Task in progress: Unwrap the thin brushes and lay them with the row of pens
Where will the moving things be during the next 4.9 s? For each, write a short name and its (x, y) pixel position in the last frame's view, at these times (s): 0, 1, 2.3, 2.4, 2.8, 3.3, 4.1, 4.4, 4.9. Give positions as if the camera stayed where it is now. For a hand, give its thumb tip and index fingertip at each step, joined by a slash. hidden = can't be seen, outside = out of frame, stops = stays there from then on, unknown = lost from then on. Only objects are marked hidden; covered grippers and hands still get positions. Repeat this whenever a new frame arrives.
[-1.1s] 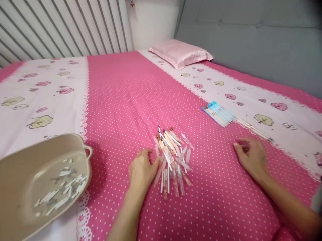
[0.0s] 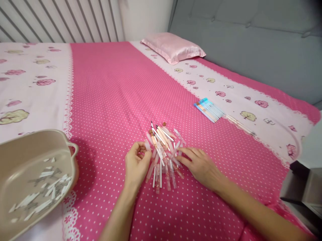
thin white pen refill: hidden (216, 146) (209, 153) (204, 157) (176, 150) (153, 140) (194, 157) (201, 160) (202, 162)
translucent pink pen grip section: (148, 147) (166, 156) (184, 168) (185, 170) (173, 159) (154, 149) (191, 168) (195, 172) (196, 174)
translucent pink patterned pen barrel: (179, 137) (179, 137) (179, 137) (179, 137) (179, 137) (179, 134) (212, 140) (218, 138) (220, 138)
left hand: (150, 152)/(150, 148) (165, 161)/(169, 156) (179, 176)/(186, 173) (181, 178)/(188, 176) (173, 166)/(176, 165) (157, 151)/(156, 151) (192, 175)/(193, 176) (195, 181)/(196, 182) (194, 182)/(197, 184)
right hand: (185, 161)/(176, 158) (220, 145)/(228, 128) (214, 151)/(218, 133) (209, 154)/(209, 136) (201, 159)/(203, 134) (183, 148)/(178, 140) (207, 144)/(203, 142) (211, 143)/(205, 139) (212, 145)/(207, 140)

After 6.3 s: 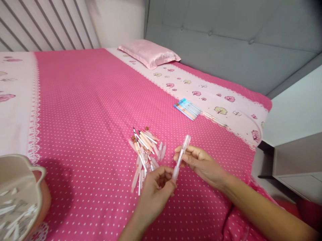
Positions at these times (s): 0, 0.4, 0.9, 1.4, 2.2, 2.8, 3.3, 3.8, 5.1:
left hand: (176, 179)/(178, 181) (178, 180)/(178, 181) (181, 181)/(180, 179) (184, 181)/(181, 179) (185, 182)/(185, 181) stops

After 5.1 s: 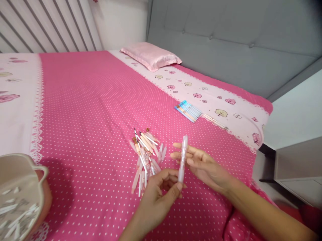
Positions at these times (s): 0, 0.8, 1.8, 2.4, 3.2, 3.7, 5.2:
thin white pen refill: (182, 163) (183, 164) (179, 165) (152, 161) (154, 168) (216, 121) hidden
translucent pink pen grip section: (181, 175) (181, 175) (176, 176) (161, 165) (165, 166) (222, 125) hidden
translucent pink patterned pen barrel: (184, 147) (185, 148) (183, 151) (137, 155) (138, 172) (208, 117) hidden
left hand: (184, 183)/(185, 182) (184, 183)/(185, 182) (177, 182)/(178, 179) (171, 169)/(166, 165) (173, 169)/(167, 163) (159, 162)/(152, 155) (128, 152)/(123, 150)
right hand: (184, 160)/(175, 146) (182, 166)/(173, 152) (178, 169)/(173, 159) (172, 172)/(167, 163) (174, 166)/(168, 163) (228, 129)/(227, 127) (224, 139)/(227, 134)

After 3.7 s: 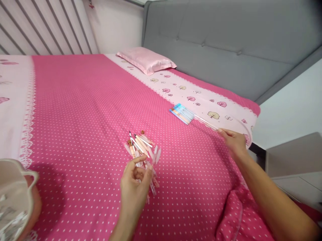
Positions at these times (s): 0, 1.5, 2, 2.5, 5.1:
left hand: (153, 164)/(146, 158) (123, 155)/(118, 154) outside/(80, 240) outside outside
right hand: (219, 131)/(219, 129) (217, 140)/(219, 136) (297, 238)/(295, 237) outside/(283, 218) unknown

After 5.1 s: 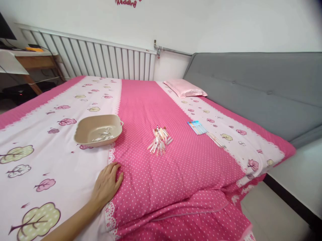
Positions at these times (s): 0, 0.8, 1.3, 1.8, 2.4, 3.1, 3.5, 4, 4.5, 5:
thin white pen refill: hidden hidden hidden (156, 139) (156, 139) (155, 137) (154, 136) (151, 136) (151, 138) (156, 132)
left hand: (122, 172)/(122, 167) (151, 136)/(149, 133) (150, 132)/(149, 131) (149, 131)/(149, 132) (152, 129)/(153, 128) (155, 132)/(152, 131) (159, 131)/(156, 127) (150, 130)/(151, 128) (152, 135)/(152, 132) (158, 128)/(157, 129)

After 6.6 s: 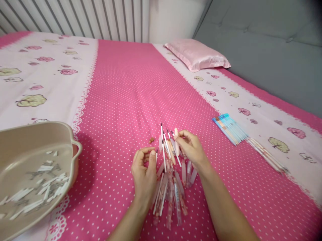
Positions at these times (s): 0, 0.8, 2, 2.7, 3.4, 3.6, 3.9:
thin white pen refill: (156, 161) (154, 169) (183, 129) (177, 131) (157, 142) (152, 141) (148, 141)
pale peach pen grip section: (177, 141) (135, 152) (166, 152) (165, 152) (156, 151) (152, 150) (149, 150)
left hand: (154, 151)/(155, 149) (142, 152)/(144, 150) (167, 158)/(169, 152) (167, 158)/(169, 151) (160, 155)/(160, 148) (156, 153)/(155, 144) (153, 152)/(154, 146)
right hand: (175, 136)/(176, 141) (154, 160)/(150, 163) (179, 138)/(201, 108) (173, 141)/(187, 115) (181, 135)/(178, 122) (188, 135)/(185, 128) (187, 141)/(184, 138)

